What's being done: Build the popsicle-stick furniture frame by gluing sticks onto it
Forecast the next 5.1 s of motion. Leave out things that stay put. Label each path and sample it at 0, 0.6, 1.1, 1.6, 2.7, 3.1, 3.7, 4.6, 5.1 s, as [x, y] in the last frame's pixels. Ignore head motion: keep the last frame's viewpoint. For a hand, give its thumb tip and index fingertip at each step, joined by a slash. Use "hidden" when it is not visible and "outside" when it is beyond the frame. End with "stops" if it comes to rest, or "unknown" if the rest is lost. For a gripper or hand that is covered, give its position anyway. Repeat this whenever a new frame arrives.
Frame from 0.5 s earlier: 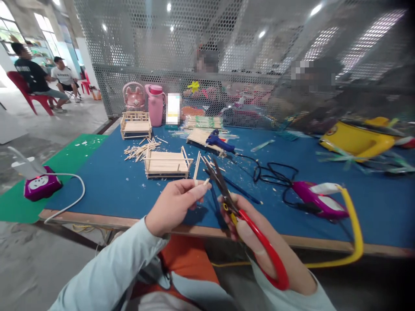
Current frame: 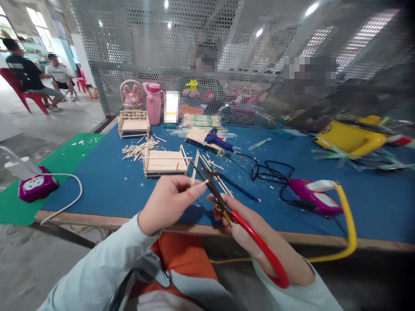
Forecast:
red and yellow scissors: [230, 214] [225, 214] [243, 196] [238, 197] [244, 180] stops
short wooden stick: [204, 183] [202, 183] [182, 172] [189, 181] [187, 174] [192, 178] [183, 164] [183, 159] [182, 158]
left hand: [206, 185]/[203, 197] [204, 186]/[208, 194] [196, 172]/[192, 180] [196, 184]/[192, 184] [185, 178]/[188, 174] [184, 182]/[184, 175] [179, 170]/[181, 163] [178, 165]/[178, 163] [177, 161]/[178, 169]
right hand: [221, 218]/[206, 196] [216, 215]/[203, 203] [223, 196]/[221, 187] [223, 197]/[228, 187] [186, 177]/[185, 180] [192, 178]/[191, 183] [188, 163]/[191, 167] stops

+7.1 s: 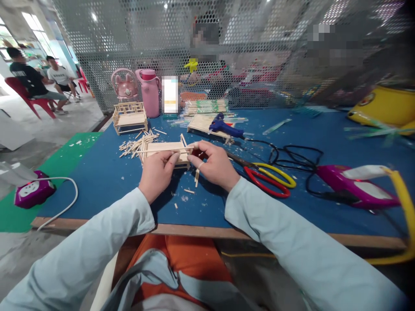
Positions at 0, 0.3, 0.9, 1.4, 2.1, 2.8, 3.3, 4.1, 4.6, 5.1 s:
left hand: [178, 154]/[177, 164] [178, 154]/[178, 165] [177, 159]/[178, 156] [177, 156]/[180, 158] [171, 164]/[175, 156] [166, 175]/[169, 167] [149, 172]/[137, 159] [168, 169]/[169, 173] [175, 157]/[174, 148] [178, 149]/[180, 150]
right hand: [190, 156]/[188, 156] [190, 154]/[188, 156] [189, 153]/[188, 157] [190, 153]/[189, 157] [189, 153]/[188, 157] [190, 153]/[189, 158] [190, 153]/[191, 158] [191, 148]/[190, 152] stops

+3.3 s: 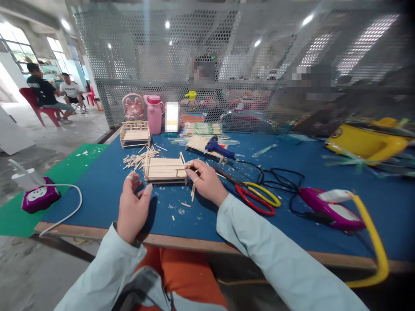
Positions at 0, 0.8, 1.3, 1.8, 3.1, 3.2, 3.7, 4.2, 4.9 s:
left hand: [150, 186]/[140, 173] [168, 184]/[168, 187] [174, 174]/[173, 165] [177, 167]/[179, 167] [179, 165]/[182, 168] [179, 165]/[182, 168] [177, 167]/[180, 168] [179, 168]/[180, 167] [180, 166]/[183, 171]
right hand: [187, 171]/[188, 176] [189, 167]/[188, 170] [188, 167]/[188, 169] [188, 167]/[189, 170] [189, 167]/[189, 169] stops

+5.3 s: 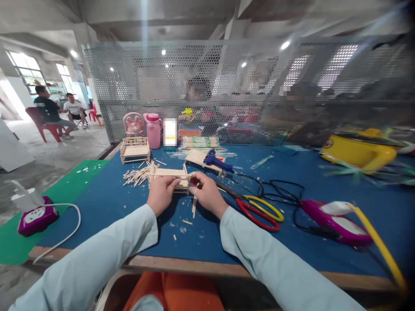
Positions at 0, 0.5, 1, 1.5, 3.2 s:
left hand: [179, 180]/[181, 185] [177, 181]/[179, 184] [177, 180]/[179, 185] [177, 180]/[181, 185] [162, 192]/[164, 191]
right hand: [191, 187]/[188, 183] [188, 180]/[188, 184] [188, 180]/[188, 184] [188, 179]/[187, 184] [205, 239]/[200, 239]

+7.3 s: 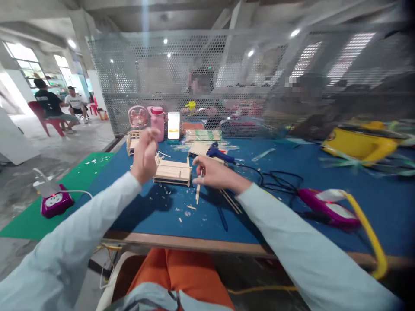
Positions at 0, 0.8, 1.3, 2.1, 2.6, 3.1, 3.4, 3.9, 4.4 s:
red and yellow scissors: hidden [245, 192] [245, 192] [245, 192] [245, 192] [245, 192] [245, 192] [237, 186] [241, 188]
thin wooden stick: [199, 183] [185, 186] [183, 186] [182, 164] [183, 164] [183, 165] [184, 165] [178, 185] [205, 184]
left hand: [151, 139]/[160, 134] [184, 190]/[184, 167] [183, 188]/[183, 180] [174, 164]/[175, 174] [179, 166]/[182, 171] [180, 167]/[183, 172] [181, 167]/[183, 174] [173, 177]/[170, 189] [205, 179]/[200, 191]
right hand: [193, 178]/[193, 165] [189, 184]/[184, 184] [186, 186]/[185, 189] [193, 167]/[190, 160] [188, 173]/[186, 167] [187, 172]/[187, 170] [187, 170]/[187, 169] [230, 195]/[238, 197] [246, 192]/[245, 183]

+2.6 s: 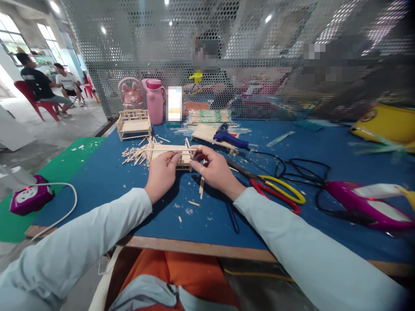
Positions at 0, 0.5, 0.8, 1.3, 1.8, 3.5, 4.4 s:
red and yellow scissors: [267, 188] [267, 188] [267, 188] [255, 181] [257, 181] [216, 197] [214, 204]
thin wooden stick: [185, 151] [186, 152] [186, 153] [178, 178] [214, 179] [203, 164] [202, 169]
left hand: [181, 154]/[184, 160] [181, 154]/[185, 161] [182, 155]/[185, 164] [172, 168]/[168, 183] [215, 172]/[206, 187] [197, 165]/[201, 175] [197, 169]/[185, 187]
right hand: [192, 162]/[188, 155] [191, 161]/[190, 159] [191, 158]/[190, 158] [244, 191]/[254, 192] [264, 186]/[261, 174] [206, 193]/[196, 185] [197, 201]/[206, 216]

